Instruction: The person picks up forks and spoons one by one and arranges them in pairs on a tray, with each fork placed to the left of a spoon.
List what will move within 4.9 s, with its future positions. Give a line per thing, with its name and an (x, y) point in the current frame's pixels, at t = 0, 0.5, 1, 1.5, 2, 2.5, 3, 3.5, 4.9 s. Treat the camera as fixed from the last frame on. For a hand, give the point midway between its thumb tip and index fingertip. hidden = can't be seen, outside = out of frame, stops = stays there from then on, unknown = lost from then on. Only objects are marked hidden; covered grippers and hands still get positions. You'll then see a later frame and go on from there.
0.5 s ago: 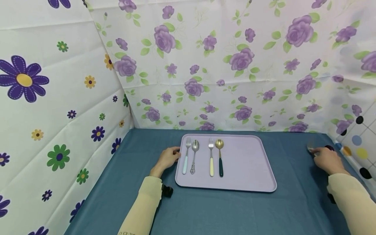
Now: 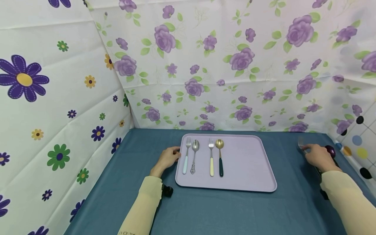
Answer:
fork with dark green handle: (307, 155) (304, 162) (296, 162) (290, 162) (283, 161) (278, 161) (274, 161) (270, 160) (253, 159)
right hand: (301, 151) (293, 150) (285, 150) (279, 151) (271, 150) (267, 150) (263, 149) (260, 148) (244, 148)

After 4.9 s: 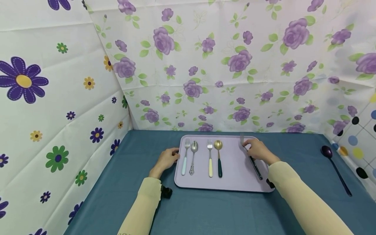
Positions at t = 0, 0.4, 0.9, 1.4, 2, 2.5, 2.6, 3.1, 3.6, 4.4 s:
fork with dark green handle: (251, 159) (248, 159) (244, 159) (240, 159) stops
right hand: (242, 149) (240, 149) (236, 149) (234, 150) (232, 151) (232, 153) (232, 153) (232, 150) (237, 147) (256, 144)

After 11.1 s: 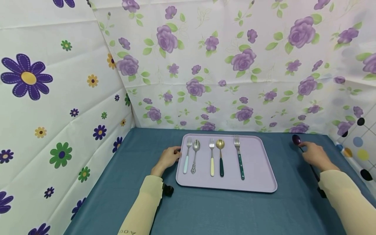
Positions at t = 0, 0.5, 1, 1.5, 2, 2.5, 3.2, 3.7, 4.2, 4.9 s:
long dark purple spoon: (309, 163) (299, 161) (292, 161) (281, 160) (274, 159) (266, 160) (257, 160) (254, 160) (250, 160) (249, 160)
right hand: (297, 148) (288, 147) (280, 147) (270, 147) (264, 147) (256, 148) (248, 149) (246, 149) (244, 149) (243, 151)

